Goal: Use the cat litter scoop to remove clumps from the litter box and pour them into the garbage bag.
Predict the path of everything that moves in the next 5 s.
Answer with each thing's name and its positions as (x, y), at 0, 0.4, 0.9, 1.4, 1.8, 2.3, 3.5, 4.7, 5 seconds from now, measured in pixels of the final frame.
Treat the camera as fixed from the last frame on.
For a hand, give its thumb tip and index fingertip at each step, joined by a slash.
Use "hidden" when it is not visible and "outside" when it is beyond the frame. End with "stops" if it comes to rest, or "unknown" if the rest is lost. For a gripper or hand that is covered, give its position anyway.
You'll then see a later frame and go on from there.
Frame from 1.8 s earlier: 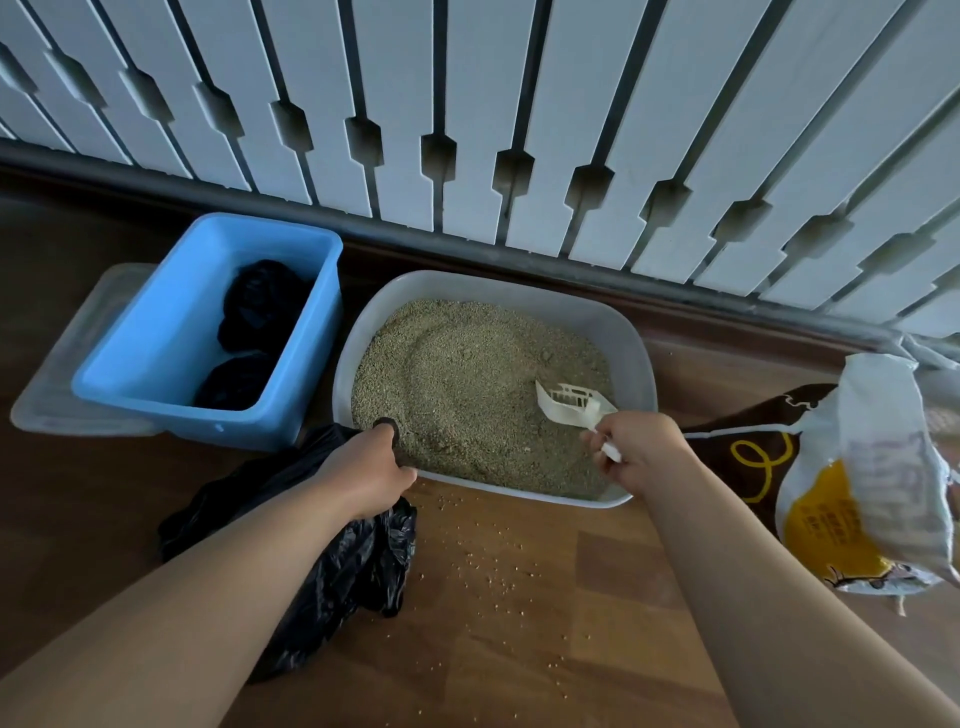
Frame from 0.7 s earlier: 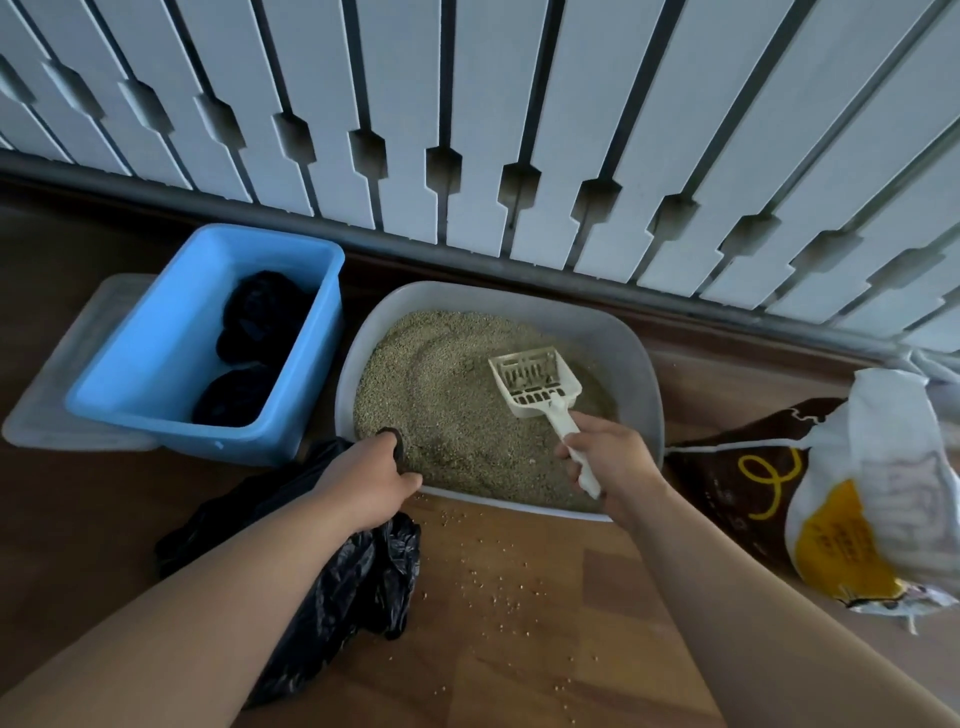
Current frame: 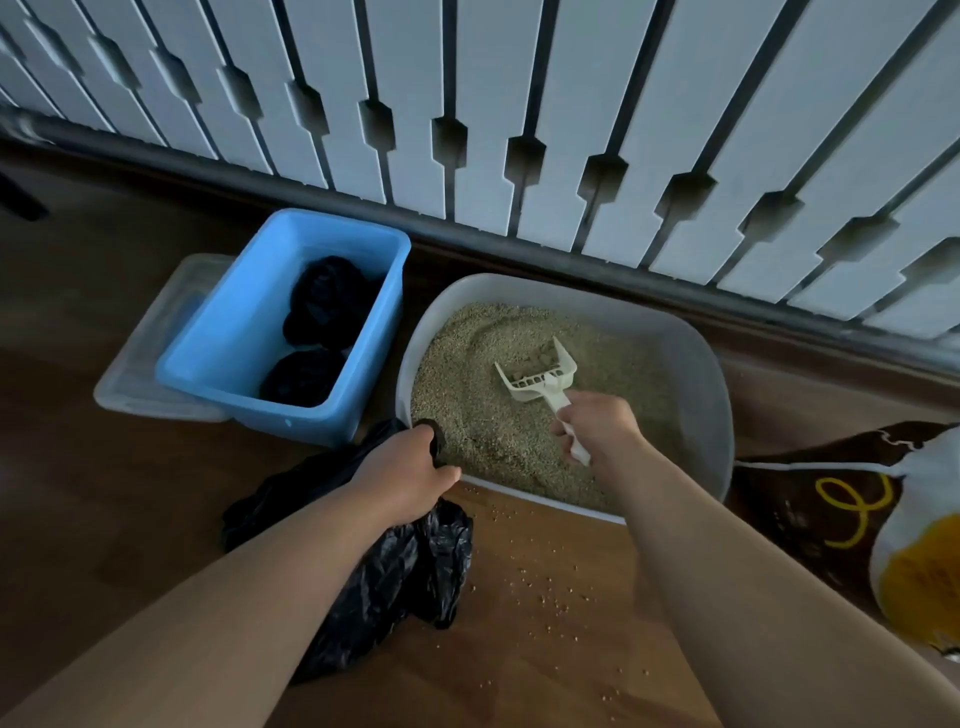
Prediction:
white slotted litter scoop: (546, 384) (574, 394) (592, 448) (544, 444) (399, 501) (341, 513) (599, 398) (648, 437) (602, 461)
black plastic garbage bag: (378, 563) (383, 563) (381, 574) (373, 577) (335, 592) (316, 590) (383, 566) (357, 569) (352, 568)
left hand: (458, 461)/(432, 453) (460, 456)/(435, 435) (455, 465)/(430, 441) (378, 486)/(365, 464) (310, 532)/(279, 457) (286, 518)/(253, 443) (436, 477)/(442, 412) (439, 471)/(442, 453) (421, 467)/(433, 428)
right hand: (565, 423)/(552, 402) (617, 448)/(601, 423) (670, 480)/(628, 457) (615, 489)/(584, 462) (496, 526)/(447, 502) (428, 512)/(373, 488) (672, 420)/(626, 401) (722, 462)/(685, 437) (654, 458)/(640, 478)

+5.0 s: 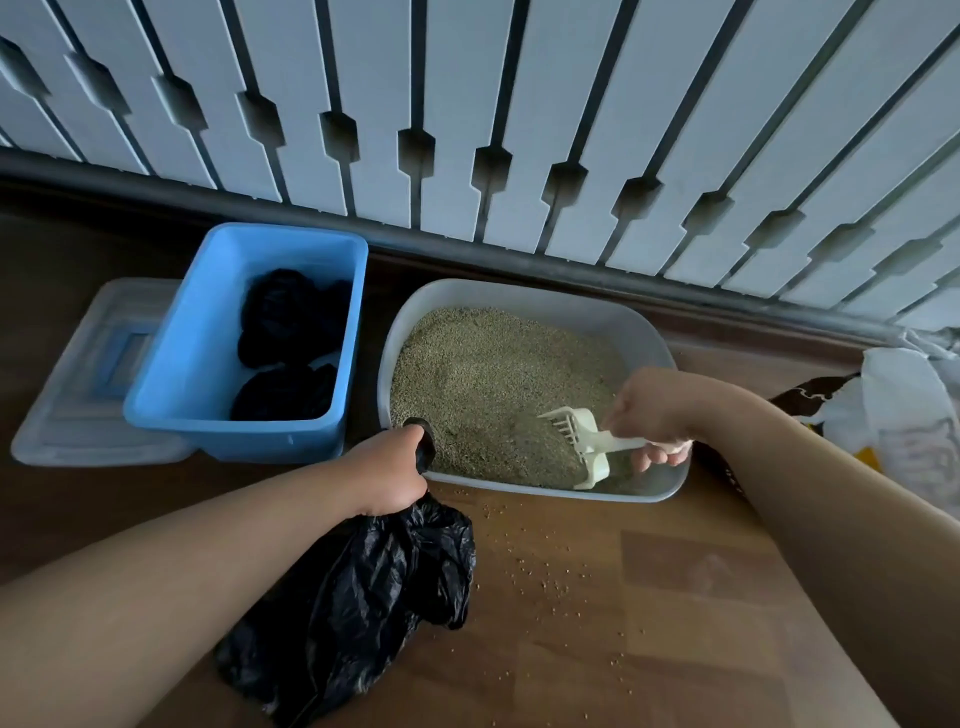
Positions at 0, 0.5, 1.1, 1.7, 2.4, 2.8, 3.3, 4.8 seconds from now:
white slotted litter scoop: (588, 444) (490, 448) (484, 385) (510, 398) (453, 386) (469, 380) (557, 369) (455, 394)
black plastic garbage bag: (360, 588) (351, 588) (351, 578) (354, 575) (353, 568) (360, 564) (365, 569) (355, 566)
left hand: (418, 476)/(421, 436) (401, 471)/(404, 441) (398, 451)/(396, 430) (402, 448)/(402, 428) (394, 442)/(385, 400) (401, 431)/(391, 397) (425, 419)/(419, 411) (409, 428)/(400, 419)
right hand: (635, 435)/(623, 455) (519, 453)/(509, 457) (516, 421)/(505, 418) (549, 430)/(537, 426) (503, 407)/(490, 429) (511, 403)/(498, 400) (582, 394)/(579, 400) (496, 425)/(483, 420)

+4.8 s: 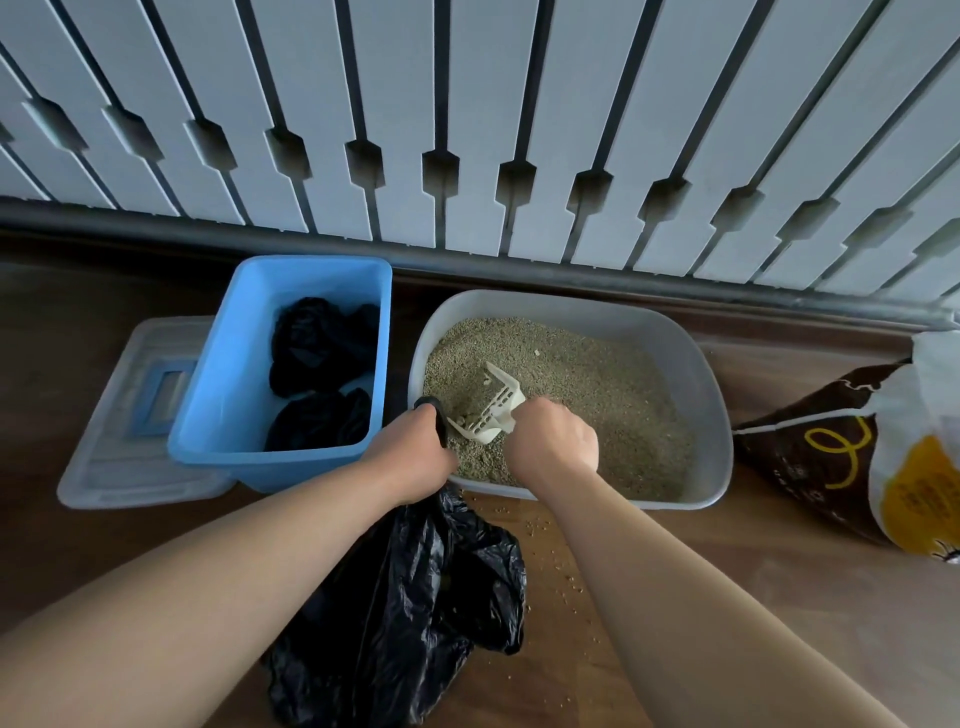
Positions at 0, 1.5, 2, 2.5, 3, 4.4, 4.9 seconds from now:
white slotted litter scoop: (490, 410) (560, 373) (539, 420) (444, 545) (445, 530) (570, 398) (522, 403)
black plastic garbage bag: (405, 593) (438, 606) (431, 617) (408, 663) (417, 653) (432, 623) (405, 624)
left hand: (448, 448)/(438, 439) (461, 446)/(449, 437) (400, 558)/(374, 503) (394, 565)/(322, 498) (407, 550)/(350, 486) (431, 537)/(383, 468) (361, 572)/(315, 505)
right hand: (536, 439)/(521, 434) (588, 406)/(578, 386) (587, 452)/(563, 427) (520, 548)/(466, 527) (536, 546)/(490, 526) (610, 460)/(584, 416) (573, 478)/(542, 427)

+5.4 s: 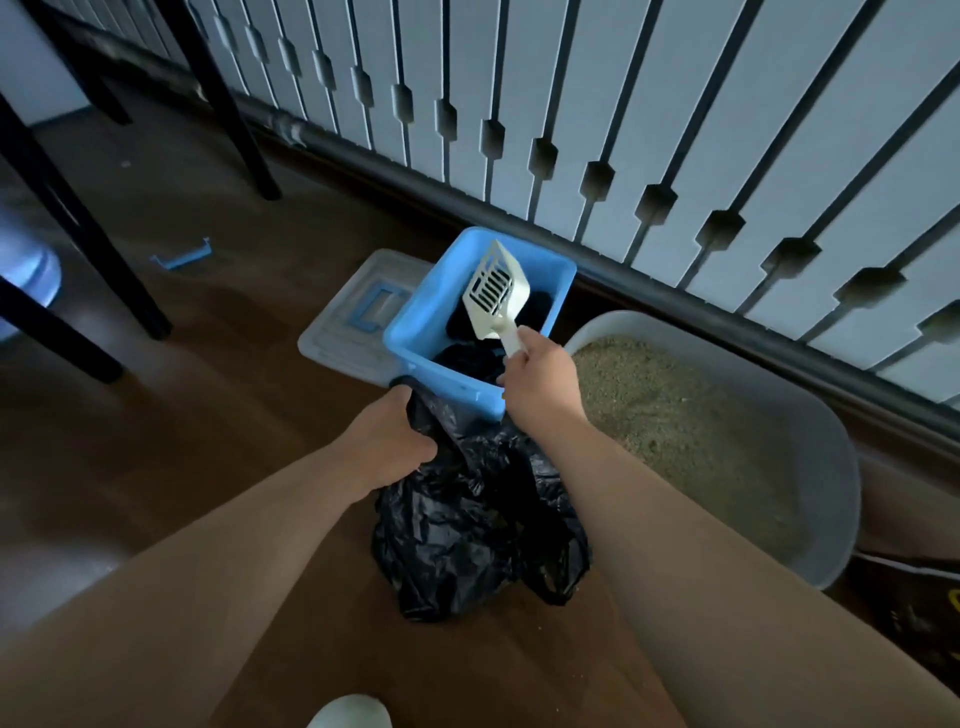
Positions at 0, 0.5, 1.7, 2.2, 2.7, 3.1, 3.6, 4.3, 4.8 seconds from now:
white slotted litter scoop: (498, 300) (605, 329) (708, 462) (666, 435) (618, 401) (623, 403) (642, 420) (641, 405) (586, 463)
black plastic garbage bag: (471, 510) (495, 520) (516, 549) (509, 539) (503, 527) (506, 525) (510, 537) (500, 528) (482, 532)
left hand: (427, 449)/(426, 425) (520, 434)/(499, 376) (568, 468)/(569, 403) (555, 461)/(554, 393) (541, 453)/(538, 392) (540, 448)/(542, 392) (553, 455)/(551, 398) (529, 450)/(525, 402) (487, 470)/(460, 393)
right hand: (530, 356)/(511, 341) (637, 390)/(629, 362) (751, 512)/(730, 522) (716, 480)/(695, 491) (651, 445)/(645, 457) (655, 451)/(647, 437) (683, 469)/(663, 460) (687, 454)/(673, 445) (663, 492)/(645, 492)

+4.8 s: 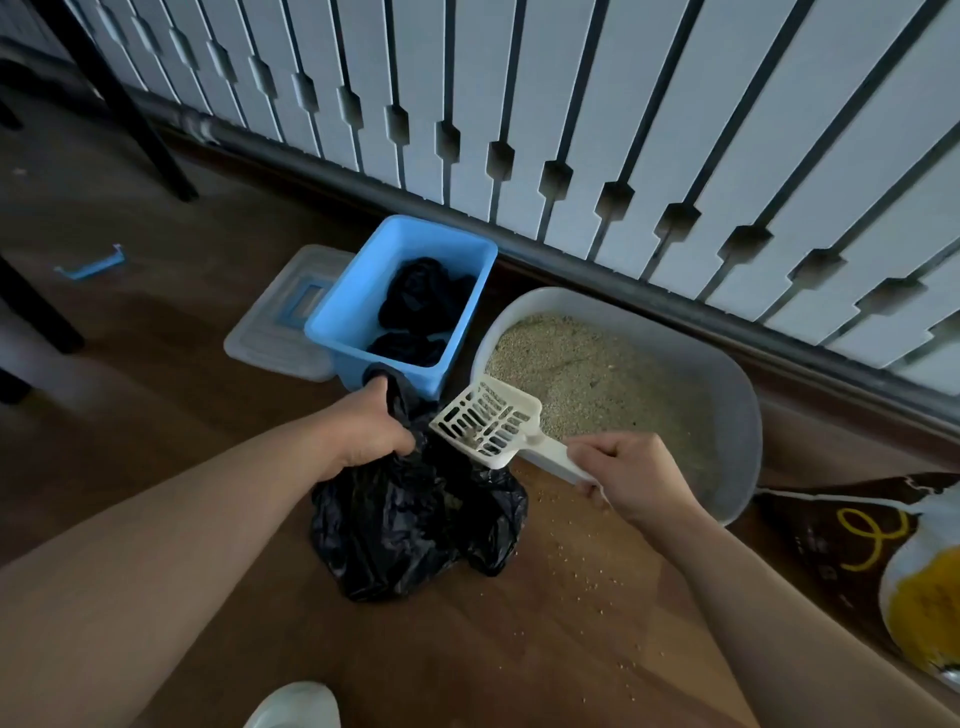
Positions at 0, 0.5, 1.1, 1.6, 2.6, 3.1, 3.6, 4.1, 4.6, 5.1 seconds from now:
white slotted litter scoop: (501, 428) (426, 453) (467, 434) (565, 367) (616, 403) (619, 440) (619, 384) (538, 374) (558, 380) (550, 391)
black plastic garbage bag: (411, 506) (391, 518) (413, 513) (434, 507) (441, 507) (445, 515) (443, 514) (433, 499) (434, 501) (424, 506)
left hand: (410, 445)/(383, 375) (394, 457)/(366, 393) (414, 443)/(383, 380) (465, 434)/(435, 362) (495, 437)/(474, 366) (501, 439)/(482, 368) (494, 438)/(476, 372) (477, 426)/(455, 365) (469, 431)/(450, 372) (431, 461)/(408, 397)
right hand: (572, 446)/(556, 448) (472, 485)/(468, 489) (530, 472)/(513, 447) (621, 412)/(593, 376) (632, 444)/(622, 433) (696, 480)/(647, 445) (674, 423)/(641, 401) (561, 396)/(550, 401) (595, 418)/(584, 402) (607, 435)/(587, 417)

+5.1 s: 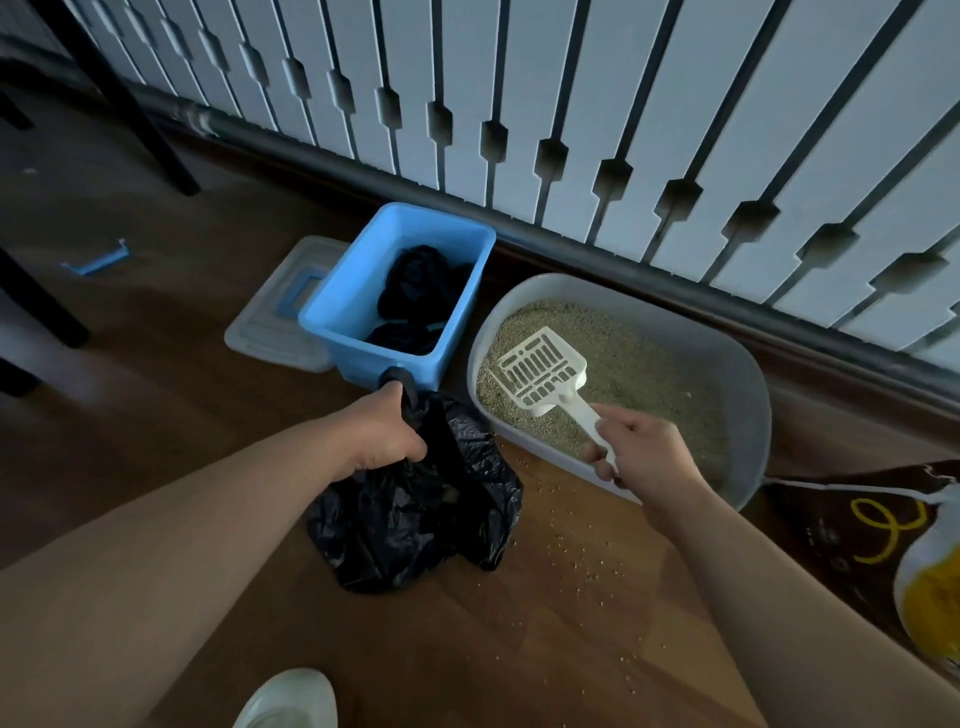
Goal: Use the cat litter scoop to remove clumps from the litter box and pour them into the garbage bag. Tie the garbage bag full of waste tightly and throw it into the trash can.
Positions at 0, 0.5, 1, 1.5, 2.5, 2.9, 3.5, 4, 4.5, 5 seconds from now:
white slotted litter scoop: (549, 378) (421, 430) (471, 334) (402, 325) stops
black plastic garbage bag: (417, 495) (393, 508) (406, 477) (404, 480) (415, 485) (422, 504) (364, 506) (385, 464) (272, 451) (350, 402)
left hand: (423, 449)/(402, 385) (385, 455)/(362, 399) (363, 436)/(339, 370) (351, 462)/(357, 391) (350, 419)/(363, 346) (317, 405)/(345, 352) (197, 306)/(264, 303) (175, 262)/(256, 274) outside/(64, 338) (211, 107)/(244, 145)
right hand: (603, 422)/(584, 404) (475, 448)/(455, 444) (528, 369)/(507, 359) (468, 352)/(464, 367) (520, 451)/(496, 449) (573, 476)/(523, 455) (524, 572)/(542, 559) (625, 379)/(604, 370) (675, 132)/(639, 136) (675, 37)/outside

